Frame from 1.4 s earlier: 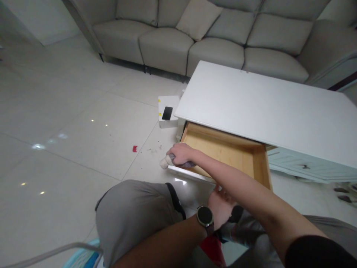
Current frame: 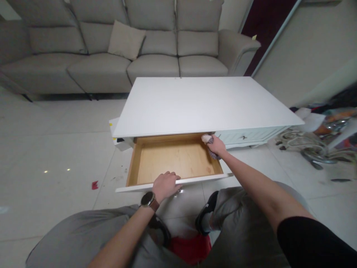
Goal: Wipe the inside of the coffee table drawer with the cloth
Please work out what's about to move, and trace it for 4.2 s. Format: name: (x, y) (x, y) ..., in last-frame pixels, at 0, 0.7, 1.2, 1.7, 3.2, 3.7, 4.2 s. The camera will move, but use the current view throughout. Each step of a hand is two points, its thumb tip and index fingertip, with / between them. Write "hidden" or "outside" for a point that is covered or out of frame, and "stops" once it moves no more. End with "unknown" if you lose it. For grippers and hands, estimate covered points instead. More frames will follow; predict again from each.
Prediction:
beige and purple cloth: (210, 144) (211, 152) (228, 149) (212, 154) (209, 143) (207, 143) (161, 143)
wooden drawer with white front: (174, 164) (172, 160) (177, 156) (174, 152) (170, 146) (170, 147) hidden
left hand: (181, 185)/(180, 182) (183, 178)/(177, 176) (183, 168)/(174, 168) (161, 160)/(162, 153) (130, 154)/(134, 148) (126, 160)/(133, 147) unknown
right hand: (207, 144)/(210, 139) (210, 154)/(211, 145) (227, 153)/(222, 143) (216, 155)/(209, 146) (211, 147)/(207, 137) (209, 147)/(206, 136) (158, 155)/(154, 142)

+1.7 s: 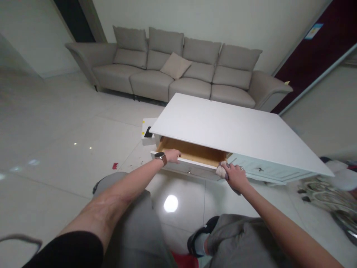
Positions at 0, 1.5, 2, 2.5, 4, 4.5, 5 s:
beige and purple cloth: (225, 173) (224, 162) (222, 161) (183, 148) (230, 163) (223, 161) (215, 158)
left hand: (179, 162)/(181, 157) (157, 149)/(160, 146) (153, 153)/(160, 144) unknown
right hand: (229, 175)/(223, 165) (225, 167)/(223, 156) (224, 166)/(222, 155) (178, 157)/(177, 146) (232, 168)/(229, 158) (226, 165)/(221, 156) (215, 165)/(211, 153)

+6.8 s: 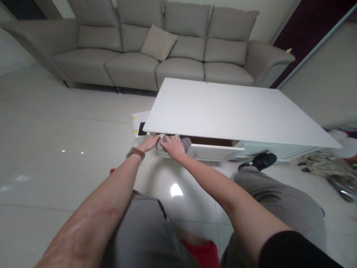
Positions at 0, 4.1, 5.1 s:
beige and purple cloth: (174, 142) (197, 164) (199, 165)
left hand: (161, 137)/(160, 144) (167, 141)/(165, 145) (167, 141)/(164, 145)
right hand: (166, 145)/(161, 140) (198, 159)/(199, 158) (198, 161)/(199, 156)

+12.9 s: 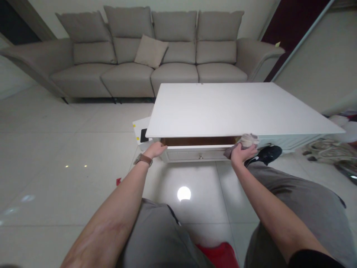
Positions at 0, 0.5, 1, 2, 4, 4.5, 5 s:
beige and purple cloth: (243, 144) (215, 145) (210, 150) (176, 169) (222, 161) (218, 162) (190, 163)
wooden drawer with white front: (200, 149) (200, 150) (201, 151) (201, 155) (201, 156) (202, 156) (205, 156)
right hand: (240, 144)/(251, 144) (212, 150)/(215, 143) (208, 152)/(213, 148) (169, 180)/(169, 181) (224, 167)/(220, 157) (220, 170)/(216, 158) (189, 172)/(187, 160)

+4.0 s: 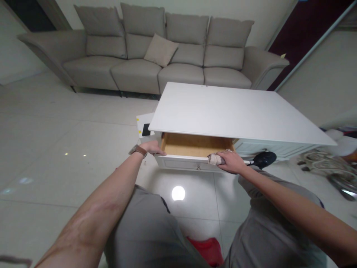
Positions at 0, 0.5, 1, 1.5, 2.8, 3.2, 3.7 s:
beige and purple cloth: (217, 159) (213, 160) (187, 158) (189, 159) (212, 160) (185, 158) (210, 149)
left hand: (166, 155)/(157, 155) (163, 159)/(157, 157) (163, 159)/(158, 157) (163, 160)/(157, 157) (163, 160)/(159, 158) (163, 159)/(161, 156) (183, 141)/(183, 137)
right hand: (218, 165)/(215, 156) (214, 167)/(212, 156) (185, 166)/(185, 155) (189, 167)/(187, 155) (213, 167)/(208, 156) (184, 166)/(182, 155) (211, 149)/(208, 144)

